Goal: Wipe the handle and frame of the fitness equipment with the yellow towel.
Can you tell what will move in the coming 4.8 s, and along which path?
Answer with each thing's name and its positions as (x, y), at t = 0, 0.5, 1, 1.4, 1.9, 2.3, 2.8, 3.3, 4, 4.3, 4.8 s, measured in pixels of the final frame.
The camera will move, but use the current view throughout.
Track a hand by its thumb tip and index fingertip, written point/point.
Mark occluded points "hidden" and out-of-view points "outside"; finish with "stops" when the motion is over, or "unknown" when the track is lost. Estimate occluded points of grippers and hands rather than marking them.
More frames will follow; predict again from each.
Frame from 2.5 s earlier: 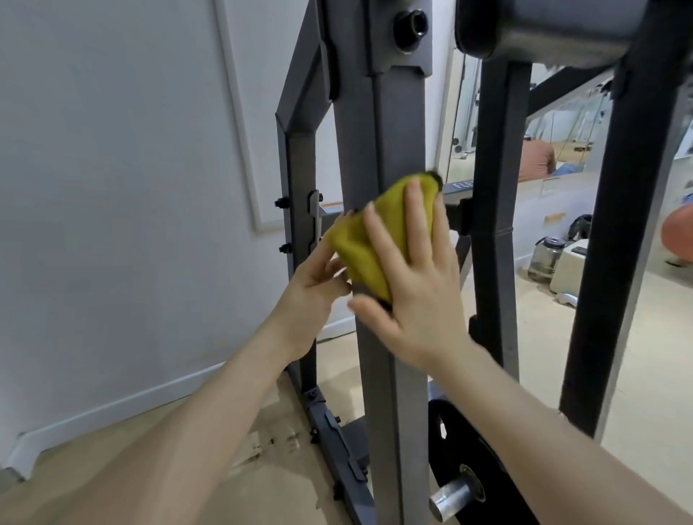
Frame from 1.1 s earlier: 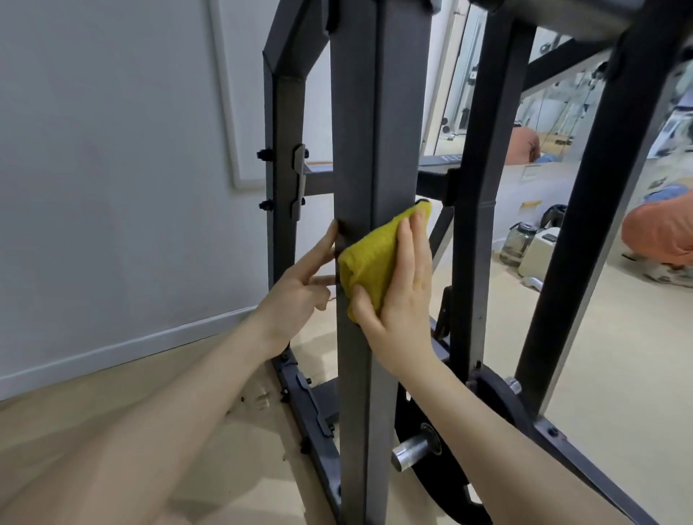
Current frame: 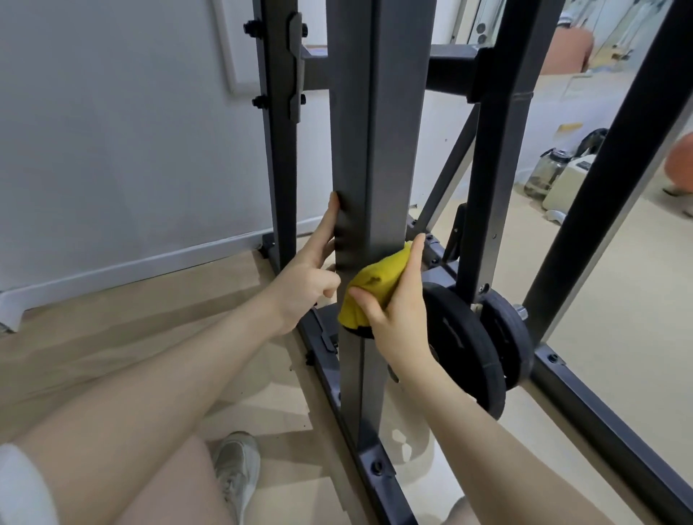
yellow towel with black trim: (376, 287) (352, 141) (364, 213) (365, 246) (365, 251) (361, 293) (366, 303) (373, 289) (364, 301) (371, 258) (374, 259)
left hand: (339, 292)/(343, 195) (329, 227)/(343, 202) (301, 223)/(346, 227) (296, 218)/(342, 221) (306, 224)/(344, 216) (309, 229)/(344, 215) (339, 255)/(338, 209) (350, 266)/(334, 208) (330, 231)/(355, 218) (327, 231)/(338, 205) (316, 224)/(346, 212)
right hand: (350, 287)/(419, 231) (321, 147)/(280, 108) (342, 231)/(327, 184) (346, 250)/(357, 225) (349, 251)/(340, 226) (349, 302)/(357, 262) (353, 301)/(401, 266) (348, 283)/(426, 257) (346, 288)/(380, 246) (344, 254)/(366, 217) (345, 263)/(364, 223)

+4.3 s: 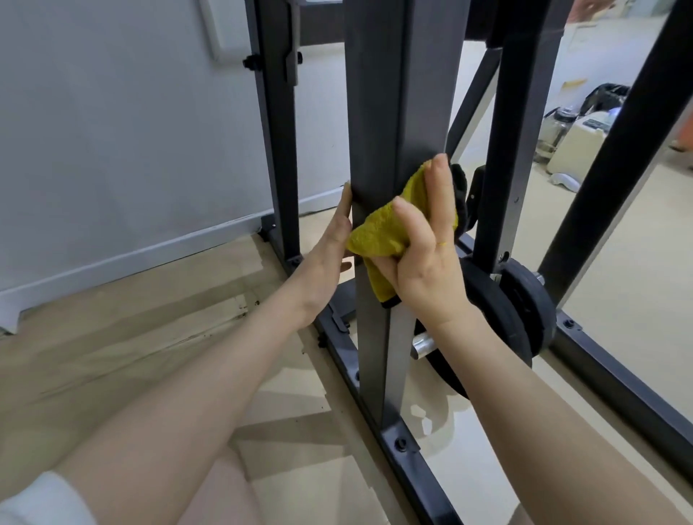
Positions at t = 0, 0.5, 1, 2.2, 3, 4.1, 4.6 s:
yellow towel with black trim: (398, 227) (400, 229) (393, 276) (402, 211) (387, 375) (384, 407) (382, 389)
left hand: (344, 202)/(354, 171) (334, 193)/(366, 178) (296, 207)/(364, 217) (320, 255)/(358, 254) (346, 322)/(362, 303) (349, 373)/(360, 363) (343, 361)/(365, 360)
right hand: (365, 226)/(395, 180) (367, 236)/(389, 188) (365, 291)/(376, 296) (372, 215)/(418, 150) (373, 372)/(414, 345) (377, 407)/(409, 378) (378, 387)/(410, 361)

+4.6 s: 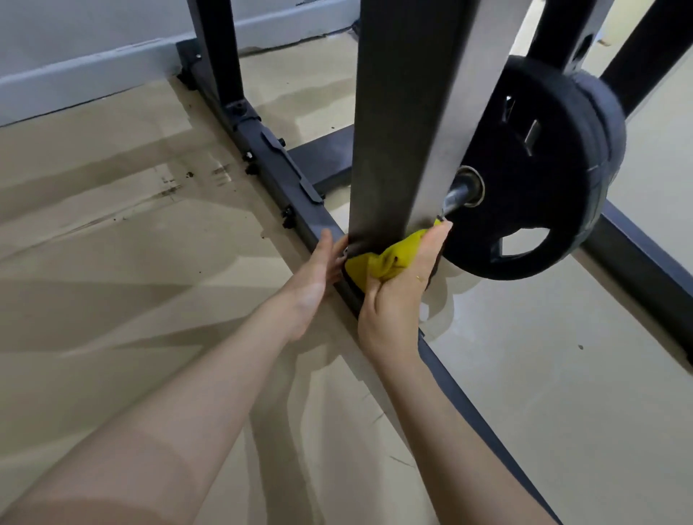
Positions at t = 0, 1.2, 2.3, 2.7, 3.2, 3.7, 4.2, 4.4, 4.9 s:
yellow towel with black trim: (390, 260) (383, 265) (371, 294) (419, 151) (399, 200) (385, 254) (391, 252) (396, 240) (412, 169)
left hand: (325, 228)/(356, 228) (271, 181)/(325, 200) (332, 190)/(367, 190) (321, 127)/(375, 129) (337, 190)/(363, 182) (340, 240)/(365, 233) (335, 239)/(357, 237) (347, 231)/(360, 234) (338, 124)/(348, 106)
right hand: (381, 259)/(439, 211) (389, 303)/(372, 261) (380, 338)/(364, 315) (403, 173)/(421, 83) (379, 186)/(470, 151) (376, 251)/(444, 214) (381, 248)/(446, 204) (373, 233)/(450, 185) (390, 151)/(496, 68)

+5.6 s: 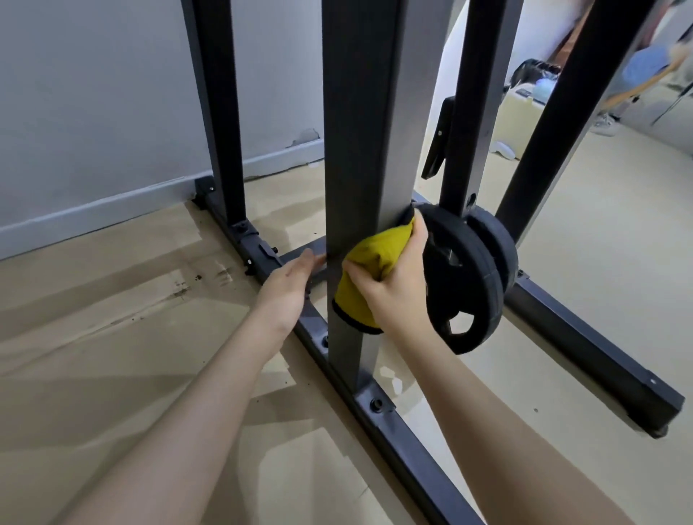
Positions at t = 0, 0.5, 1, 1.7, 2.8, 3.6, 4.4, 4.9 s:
yellow towel with black trim: (370, 268) (399, 247) (399, 162) outside outside (372, 356) (294, 377) (260, 313)
left hand: (312, 245)/(335, 245) (392, 193)/(347, 116) (372, 204)/(348, 127) outside outside (354, 339)/(324, 305) (259, 313)/(271, 303) (158, 290)/(185, 287)
right hand: (341, 261)/(401, 200) (393, 223)/(403, 202) (405, 208)/(418, 100) outside outside (364, 350)/(359, 308) (307, 356)/(292, 349) (264, 324)/(252, 293)

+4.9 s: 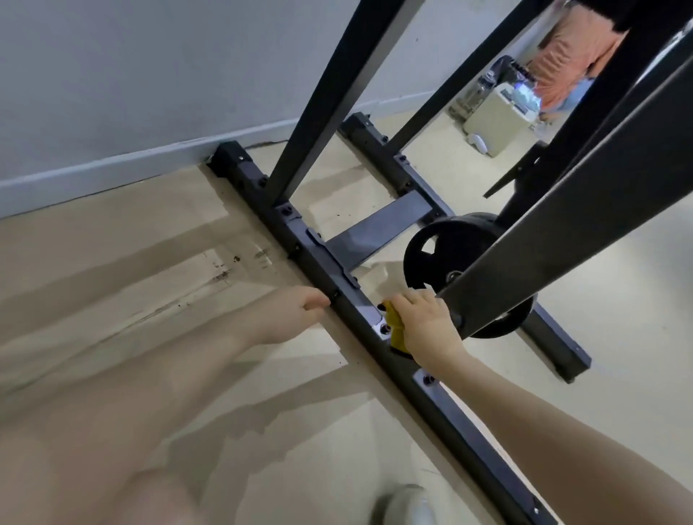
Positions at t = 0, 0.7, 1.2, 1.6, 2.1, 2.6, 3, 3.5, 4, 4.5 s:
yellow towel with black trim: (397, 325) (401, 334) (453, 280) outside outside outside hidden hidden outside outside
left hand: (322, 308)/(330, 301) (336, 320)/(343, 317) (394, 269)/(403, 268) (620, 138)/(610, 98) (627, 125)/(666, 103) outside outside unknown
right hand: (402, 334)/(386, 306) (398, 346)/(388, 327) (446, 285)/(451, 258) (673, 53)/outside (684, 53)/outside outside unknown

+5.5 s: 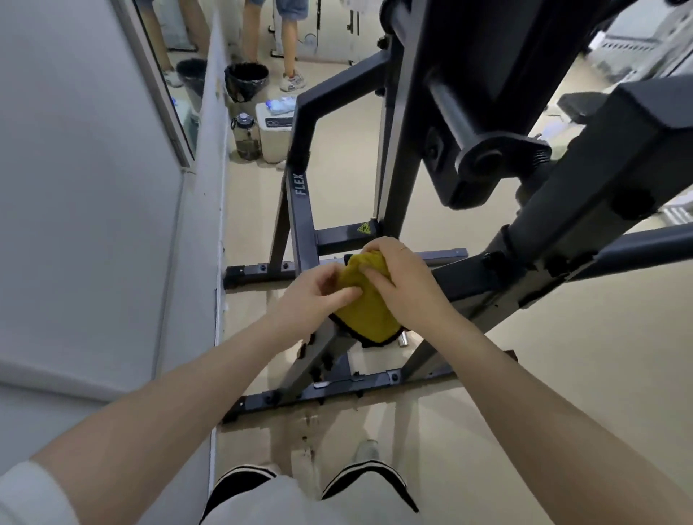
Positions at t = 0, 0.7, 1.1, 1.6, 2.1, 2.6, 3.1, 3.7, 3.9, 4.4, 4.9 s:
yellow towel with black trim: (368, 298) (412, 300) (440, 295) (452, 283) (440, 288) (422, 294) (440, 293) (390, 307) (356, 318) (355, 320) (333, 335)
left hand: (364, 289)/(364, 282) (391, 254)/(402, 218) (385, 307)/(383, 264) (378, 328)/(378, 288) (348, 343)/(352, 301) (346, 340)/(343, 301) (340, 342)/(340, 304) (338, 340)/(335, 300) (336, 337)/(332, 315) (297, 366)/(297, 331) (269, 351)/(282, 330)
right hand: (358, 261)/(355, 250) (454, 292)/(461, 262) (394, 287)/(417, 276) (412, 275)/(431, 281) (416, 323)/(408, 271) (384, 335)/(402, 286) (399, 299)/(433, 274) (357, 292)/(373, 298) (325, 313)/(339, 301) (312, 330)/(321, 326) (325, 311)/(348, 307)

